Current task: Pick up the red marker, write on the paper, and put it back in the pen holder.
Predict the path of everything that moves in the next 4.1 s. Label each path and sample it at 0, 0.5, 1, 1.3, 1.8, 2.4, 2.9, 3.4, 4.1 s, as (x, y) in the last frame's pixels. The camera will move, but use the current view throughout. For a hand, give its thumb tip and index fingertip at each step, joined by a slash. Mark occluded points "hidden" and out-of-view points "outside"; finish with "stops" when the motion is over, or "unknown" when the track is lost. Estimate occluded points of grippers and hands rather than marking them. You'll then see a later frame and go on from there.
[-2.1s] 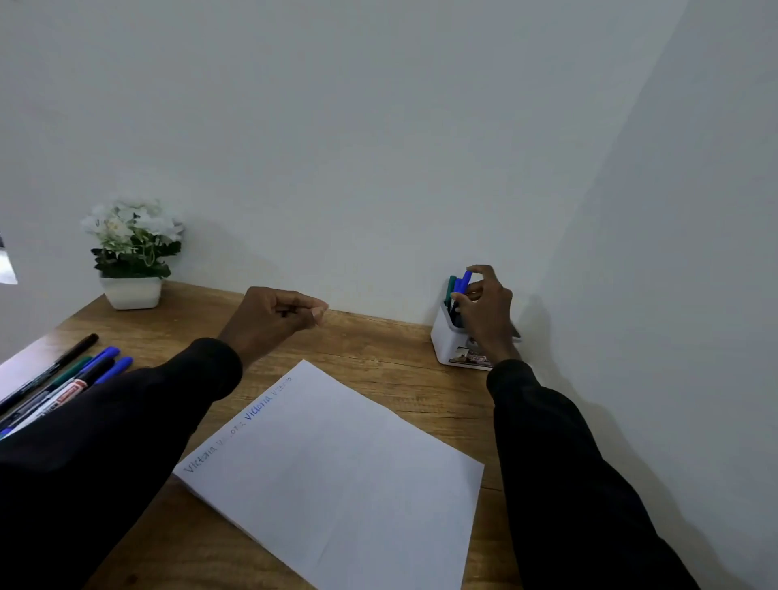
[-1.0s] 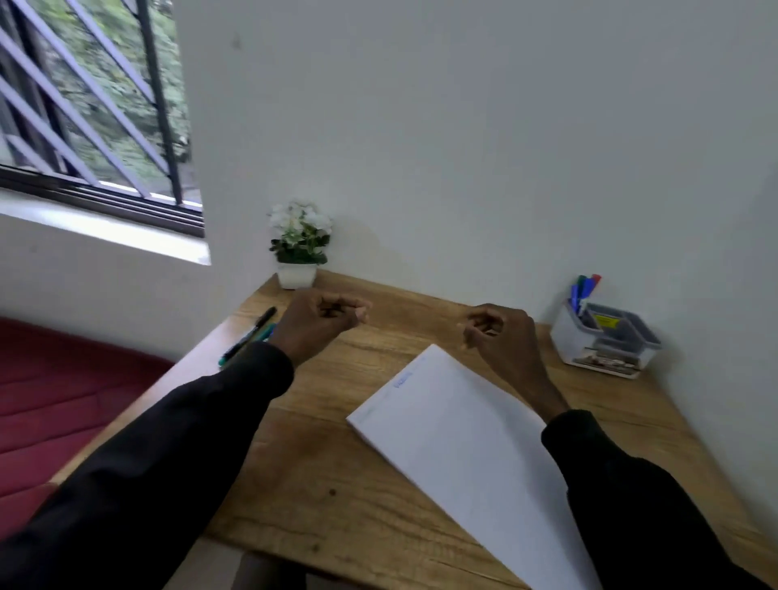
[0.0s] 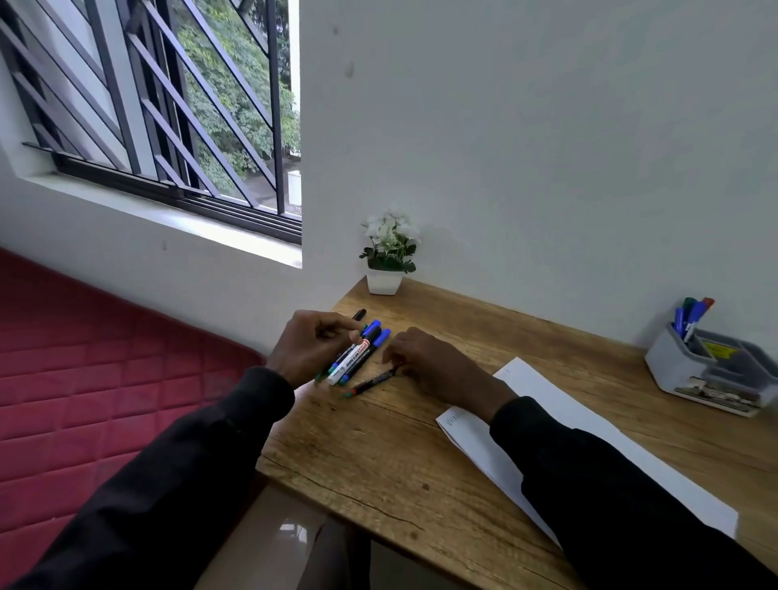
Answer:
red marker with black barrel: (374, 382) (529, 306) (570, 327) (578, 336) (565, 355) stops
red marker cap: hidden (482, 323) (524, 328) (481, 337) (475, 348) hidden hidden hidden hidden
left hand: (359, 340)/(361, 326) (475, 339)/(484, 320) (510, 331)/(520, 330) (484, 339)/(485, 348) (480, 343)/(479, 330) (504, 372)/(503, 359) (503, 371)/(503, 359) (503, 372)/(503, 359) (501, 373)/(496, 355)
right hand: (405, 366)/(385, 360) (503, 320)/(504, 315) (555, 315)/(533, 329) (557, 327)/(535, 335) (529, 357)/(532, 364) (525, 363)/(529, 367) (522, 364)/(522, 368) (524, 362)/(525, 371) (528, 363)/(530, 371)

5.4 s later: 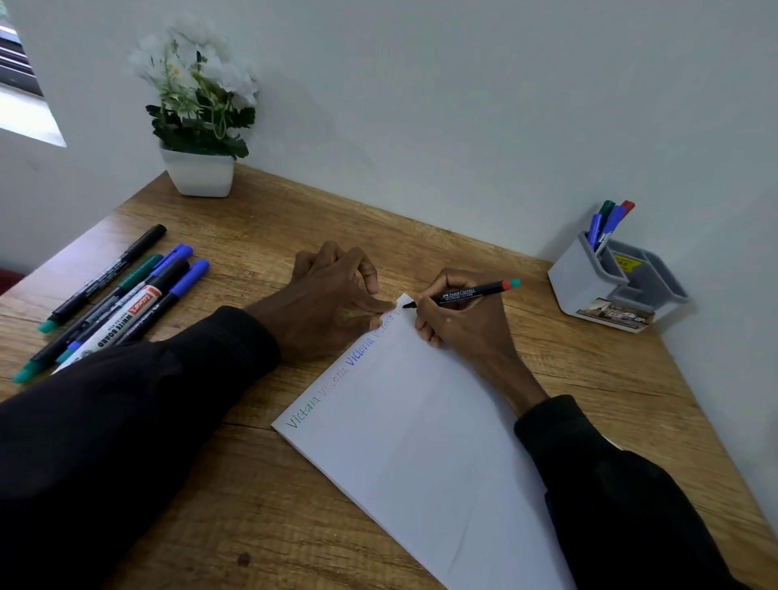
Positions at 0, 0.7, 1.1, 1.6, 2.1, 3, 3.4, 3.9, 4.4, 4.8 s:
red marker with black barrel: (463, 294) (465, 292) (465, 292) (468, 289) (477, 285) (441, 278) (430, 280) (428, 271) (480, 249) (593, 254)
red marker cap: hidden hidden hidden hidden hidden (349, 266) (357, 269) (375, 261) (450, 220) (611, 212)
left hand: (385, 323)/(392, 311) (388, 321)/(402, 316) (384, 322)/(402, 311) (385, 320)/(406, 304) (383, 319)/(401, 306) (342, 270)/(349, 258) (352, 275)/(359, 259) (370, 263)/(371, 250) (456, 225)/(449, 206) (509, 251)/(500, 232)
right hand: (424, 299)/(428, 312) (427, 297)/(430, 309) (430, 296)/(430, 305) (431, 296)/(431, 305) (437, 295)/(437, 298) (435, 272)/(415, 266) (426, 276)/(418, 277) (416, 265)/(413, 264) (487, 265)/(486, 247) (582, 266)/(641, 179)

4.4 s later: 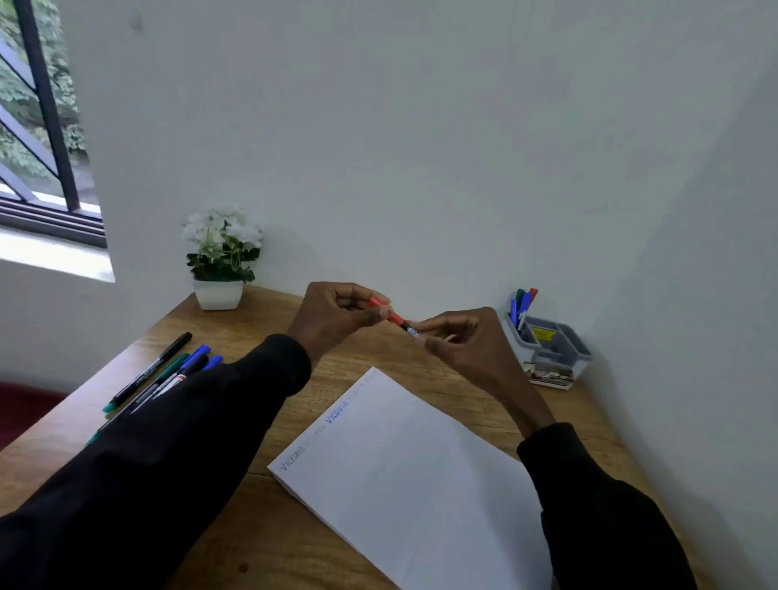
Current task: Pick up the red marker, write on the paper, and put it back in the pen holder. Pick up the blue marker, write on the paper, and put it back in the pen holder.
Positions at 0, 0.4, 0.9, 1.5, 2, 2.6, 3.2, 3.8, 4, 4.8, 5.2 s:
red marker with black barrel: (408, 328) (493, 326) (539, 313) (530, 315) stops
red marker cap: (387, 311) (499, 297) (548, 295) (534, 301) stops
blue marker with black barrel: (186, 391) (186, 391) (186, 391) (186, 391) (186, 391) (186, 391) (177, 406) (252, 402) (297, 348) (337, 384) (377, 387)
blue marker cap: (213, 362) (213, 362) (213, 362) (213, 362) (213, 362) (213, 362) (247, 378) (281, 393) (310, 374) (295, 388) (278, 384)
left hand: (388, 314)/(385, 302) (423, 328)/(420, 316) (409, 333)/(408, 321) (383, 336)/(383, 323) (331, 351)/(334, 339) (152, 363)/(157, 349) (138, 389)/(142, 372) (180, 378)/(181, 357) (221, 371)/(225, 348) (279, 390)/(290, 387) (274, 388)/(279, 372)
right hand: (418, 339)/(416, 327) (490, 335)/(511, 275) (533, 321)/(550, 287) (522, 319)/(538, 291) (434, 335)/(434, 332) (243, 385)/(241, 381) (218, 388)/(197, 373) (280, 386)/(254, 385) (308, 366)/(293, 365) (325, 369)/(298, 384) (354, 373)/(331, 381)

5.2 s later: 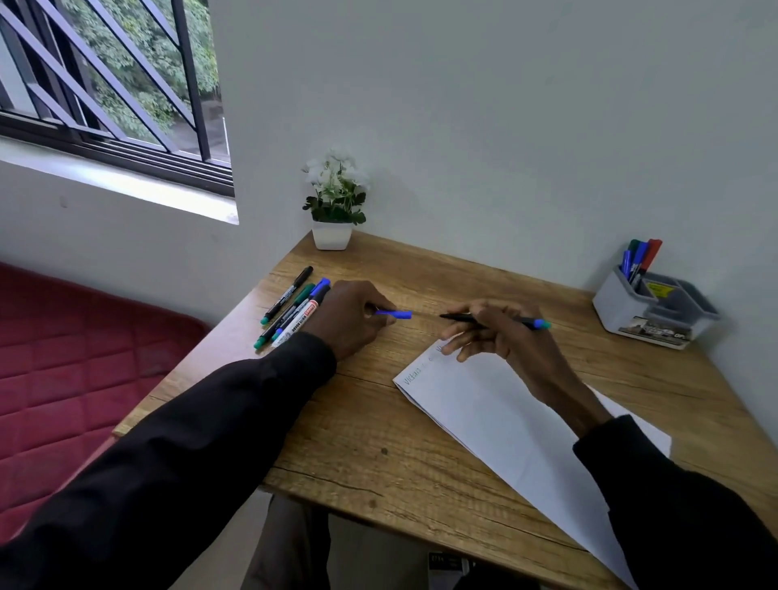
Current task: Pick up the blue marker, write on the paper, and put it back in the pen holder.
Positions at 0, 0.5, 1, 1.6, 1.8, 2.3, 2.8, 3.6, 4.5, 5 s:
blue marker with black barrel: (494, 320) (479, 370) (468, 373) (464, 373) (463, 374) (466, 373) (466, 373) (474, 371) stops
left hand: (393, 316)/(396, 303) (405, 344)/(413, 331) (403, 375)/(416, 359) stops
right hand: (473, 306)/(448, 312) (443, 365)/(433, 367) (430, 376)/(431, 377) (421, 381)/(423, 384) (420, 382)/(423, 382) (422, 380)/(426, 386) (425, 380)/(430, 388) (432, 378)/(439, 389) (432, 373)/(441, 385) (433, 370)/(440, 379)

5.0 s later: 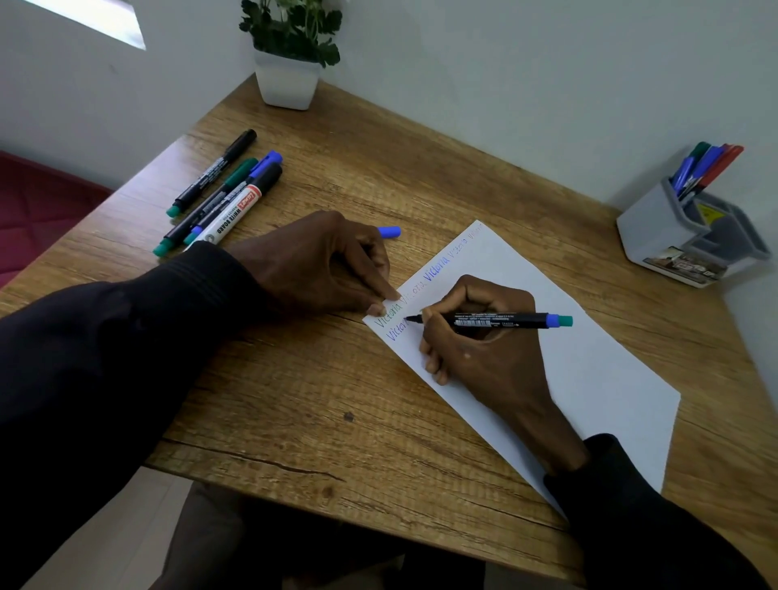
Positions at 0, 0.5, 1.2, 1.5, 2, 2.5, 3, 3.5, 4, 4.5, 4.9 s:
blue marker with black barrel: (490, 320) (497, 317) (551, 271) (563, 255) (586, 308) (536, 308) (555, 298) (603, 239) outside (704, 188) (702, 191)
blue marker cap: (389, 231) (389, 231) (389, 231) (389, 238) (430, 257) (451, 279) (510, 270) (620, 185) outside (727, 163) (723, 170)
left hand: (388, 311)/(410, 289) (384, 310)/(408, 288) (377, 231)/(381, 202) (381, 233)/(385, 217) (407, 255)/(421, 247) (429, 271)/(446, 260) (492, 248)/(510, 249) (571, 196)/(579, 180) (568, 199)/(580, 186) (548, 205)/(560, 191) (518, 205)/(533, 192)
right hand: (424, 307)/(433, 322) (428, 311)/(439, 327) (529, 251)/(487, 245) (546, 241)/(519, 232) (583, 306)/(573, 281) (544, 312)/(539, 299) (543, 292)/(545, 276) (588, 254)/(648, 156) (773, 185)/outside (698, 184)/(735, 138) (701, 190)/(738, 145)

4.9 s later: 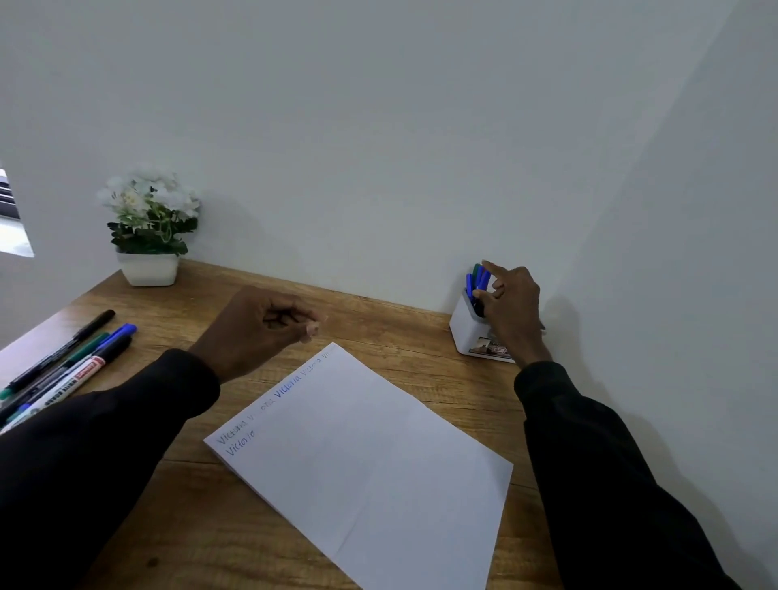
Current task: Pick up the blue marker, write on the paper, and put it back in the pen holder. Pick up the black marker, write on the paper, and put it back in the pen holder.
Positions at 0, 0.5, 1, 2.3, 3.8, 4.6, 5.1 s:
white-barreled black marker: (70, 382) (70, 382) (70, 382) (285, 316) (376, 338) (333, 390) (325, 408)
black marker cap: (115, 348) (115, 348) (115, 348) (252, 350) (224, 337) (228, 337) (231, 337)
left hand: (315, 331)/(323, 320) (224, 342)/(232, 333) (70, 334)/(79, 320) (198, 341)/(210, 317) (219, 344)/(227, 336) (243, 339)/(255, 329) (244, 412)/(265, 393)
right hand: (480, 293)/(488, 262) (397, 312)/(387, 304) (199, 354)/(195, 350) (262, 337)/(272, 328) (357, 324)/(320, 339) (298, 388)/(287, 387) (280, 407)/(280, 410)

